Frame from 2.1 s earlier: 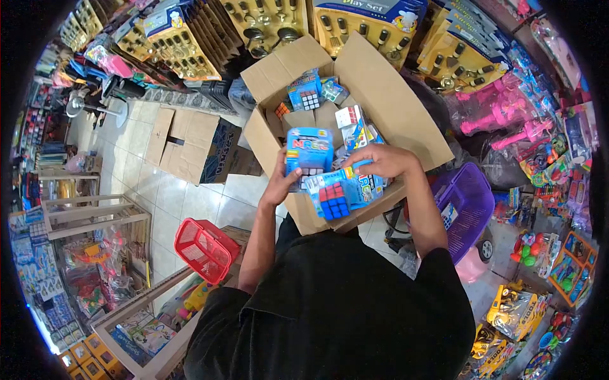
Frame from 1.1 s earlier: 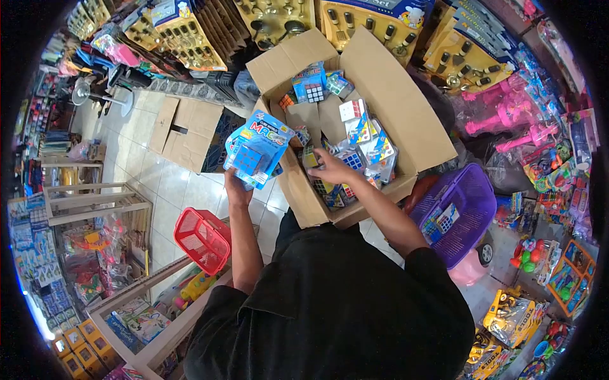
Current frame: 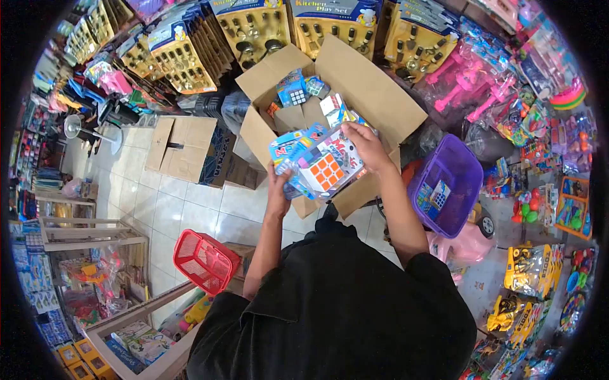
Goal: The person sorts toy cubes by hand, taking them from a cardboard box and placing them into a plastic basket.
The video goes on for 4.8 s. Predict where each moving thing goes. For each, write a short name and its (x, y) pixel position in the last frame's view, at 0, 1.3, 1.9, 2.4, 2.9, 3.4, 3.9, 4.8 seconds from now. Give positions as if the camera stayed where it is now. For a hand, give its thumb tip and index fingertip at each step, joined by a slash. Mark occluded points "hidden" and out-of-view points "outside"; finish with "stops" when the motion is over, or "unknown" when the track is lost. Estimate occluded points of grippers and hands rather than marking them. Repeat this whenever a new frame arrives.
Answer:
blue Magic pack with white-faced cube: (285, 154) (437, 207) (439, 180) (426, 146) (431, 145) (449, 165) (427, 163) (452, 180)
blue Magic pack with blue-faced cube: (306, 152) (458, 218) (461, 196) (449, 161) (453, 160) (474, 175) (449, 171) (450, 161)
clear pack with orange-faced cube: (331, 166) (469, 228) (473, 209) (436, 187) (433, 191) (429, 189) stops
left hand: (287, 171)/(282, 157) (453, 228)/(448, 209) (457, 201)/(449, 183) (441, 158)/(434, 144) (446, 153)/(440, 141) (468, 178)/(459, 159) (439, 165)/(431, 154) (456, 176)/(449, 168)
right hand: (345, 126)/(337, 133) (487, 245)/(496, 222) (488, 221)/(493, 212) (436, 190)/(440, 181) (443, 186)/(446, 179) (473, 186)/(482, 174) (446, 180)/(451, 169) (462, 189)/(466, 175)

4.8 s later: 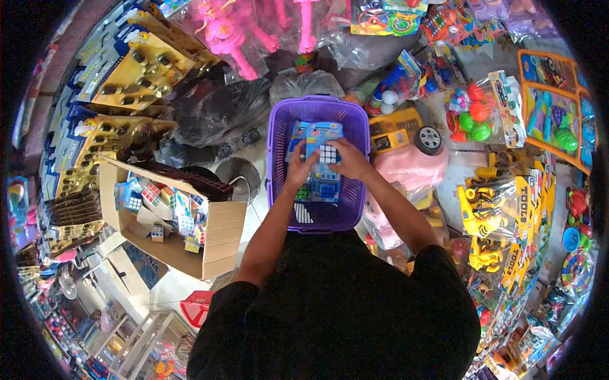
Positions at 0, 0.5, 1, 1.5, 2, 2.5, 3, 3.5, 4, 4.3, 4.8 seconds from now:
large open cardboard box: (169, 215) (169, 215) (169, 215) (169, 215) (169, 215) (169, 215) (169, 215) (161, 209) (159, 218) (157, 222) (164, 206)
left hand: (317, 152)/(306, 142) (305, 155)/(301, 137) (310, 156)/(296, 135) (292, 206)/(292, 206) (274, 266)/(271, 266) (266, 297)/(268, 296) (195, 289)/(179, 287) (185, 271)/(175, 265) (190, 270)/(180, 261) (167, 268)/(162, 261) (149, 249)/(150, 245)
right hand: (332, 166)/(330, 143) (333, 155)/(332, 137) (326, 155)/(333, 134) (315, 223)/(313, 220) (285, 257)/(282, 252) (282, 267)/(285, 261) (214, 273)/(222, 250) (201, 251)/(208, 230) (195, 225)/(200, 205) (188, 219)/(185, 208) (162, 204)/(168, 199)

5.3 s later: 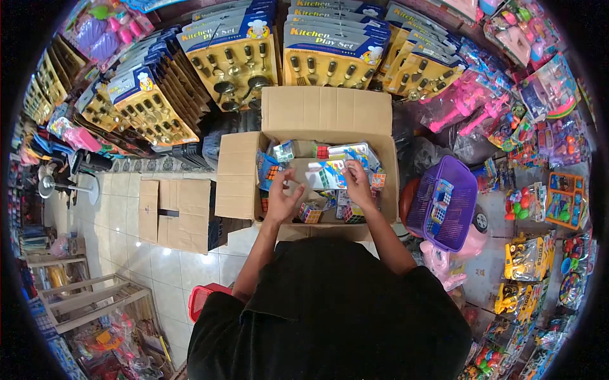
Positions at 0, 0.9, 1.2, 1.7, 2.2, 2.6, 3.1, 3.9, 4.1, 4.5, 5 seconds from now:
white and blue pack with white-faced cube: (326, 175) (285, 187) (285, 184) (263, 180) (249, 186) (285, 181) (343, 193) (420, 211) (437, 215) hidden hidden
white and blue pack with yellow-faced cube: (350, 154) (350, 157) (327, 168) (283, 180) (271, 186) (308, 187) (383, 224) (433, 236) (443, 225) (435, 206) (432, 201)
small wrapped orange-faced cube: (311, 215) (311, 215) (311, 215) (311, 215) (307, 206) (342, 194) (423, 259) (465, 269) (475, 254) (459, 228) (423, 224)
left hand: (303, 186)/(294, 171) (284, 191)/(281, 183) (281, 187)/(280, 180) (268, 190)/(272, 178) (253, 195)/(256, 184) (292, 194)/(292, 182) (383, 243)/(380, 227) (434, 244)/(432, 235) (441, 232)/(439, 221) (435, 211)/(431, 204) (437, 208)/(429, 201)
right hand: (343, 171)/(344, 169) (336, 172)/(353, 158) (328, 190)/(333, 164) (305, 188)/(308, 166) (303, 213)/(316, 198) (347, 197)/(352, 178) (411, 268)/(429, 248) (453, 275)/(465, 261) (463, 262)/(473, 248) (451, 232)/(455, 226) (417, 228)/(423, 219)

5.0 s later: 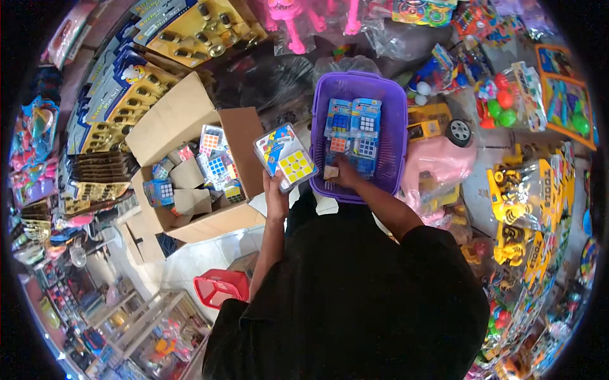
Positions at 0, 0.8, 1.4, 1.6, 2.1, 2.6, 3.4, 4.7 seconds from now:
white and blue pack with white-faced cube: hidden (346, 147) (306, 142) (302, 149) (353, 154) (375, 161) (368, 165) (370, 166)
white and blue pack with yellow-faced cube: (286, 158) (372, 150) (361, 159) (352, 164) (359, 179) (354, 160) (351, 167) (348, 170)
left hand: (275, 173)/(276, 162) (351, 152)/(346, 142) (310, 148)/(303, 144) (305, 154)/(299, 149) (347, 153)/(344, 149) (356, 181)/(355, 164) (347, 186)/(348, 165) (303, 226)/(303, 227)
right hand: (327, 178)/(333, 163) (368, 175)/(369, 148) (356, 176)/(355, 156) (348, 179)/(345, 164) (365, 169)/(362, 144) (379, 181)/(372, 156) (371, 182)/(370, 163) (331, 221)/(337, 217)

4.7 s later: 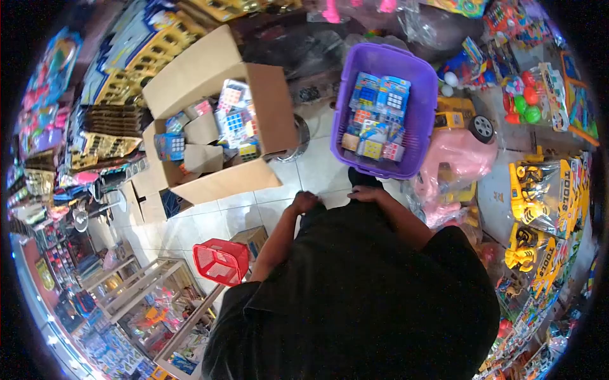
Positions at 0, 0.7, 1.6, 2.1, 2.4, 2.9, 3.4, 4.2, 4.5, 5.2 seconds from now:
blue Magic pack with white-faced cube: (170, 145) (170, 145) (170, 145) (164, 147) (149, 164) (148, 175) (145, 172) (155, 150) (156, 152) (163, 166)
wrapped green-faced cube: (176, 123) (176, 123) (176, 123) (176, 123) (176, 123) (175, 125) (170, 121) (164, 155) (162, 157) (170, 176)
wrapped red-faced black cube: (202, 108) (202, 108) (202, 108) (202, 108) (202, 108) (202, 108) (202, 108) (203, 108) (203, 108) (142, 142)
left hand: (316, 198)/(315, 200) (271, 239)/(274, 239) (160, 167)/(166, 161) (166, 162)/(171, 159) (151, 172)/(151, 165) (147, 185)/(149, 178) (144, 183)/(146, 176) (147, 168)/(155, 152) (147, 169)/(157, 154) (155, 183)/(165, 167)
right hand: (347, 195)/(352, 194) (292, 225)/(298, 217) (178, 157)/(180, 143) (165, 157)/(166, 140) (153, 171)/(152, 156) (173, 133)/(165, 118) (164, 135)/(165, 118) (144, 166)/(143, 136) (201, 115)/(204, 96) (143, 152)/(141, 128)

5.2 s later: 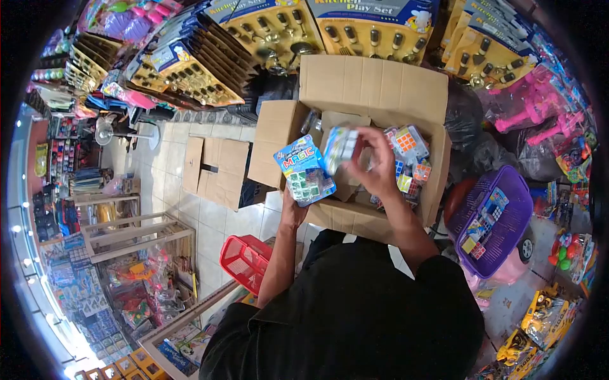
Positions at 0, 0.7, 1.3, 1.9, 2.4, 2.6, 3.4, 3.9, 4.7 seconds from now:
blue Magic pack with white-faced cube: (304, 170) (348, 221) (457, 260) (492, 230) (476, 232) (474, 231) (490, 231) (503, 230) (502, 236)
wrapped green-faced cube: (304, 185) (350, 236) (473, 288) (509, 253) (505, 247) (504, 245) (497, 236) hidden hidden
wrapped red-faced black cube: (344, 147) (378, 258) (479, 286) (515, 250) (478, 217) (477, 215) (481, 208) stops
left hand: (292, 189)/(301, 171) (343, 241)/(339, 215) (450, 265)/(447, 248) (486, 232)/(480, 222) (470, 235)/(463, 225) (468, 235)/(461, 225) (482, 234)/(474, 225) (500, 231)/(492, 220) (486, 246)/(485, 234)
right hand: (343, 164)/(356, 131) (361, 279)/(378, 249) (459, 298)/(491, 277) (507, 256)/(520, 245) (472, 227)/(487, 214) (472, 223)/(482, 211) (493, 206)/(491, 199) (489, 243)/(499, 224) (487, 242)/(498, 230)

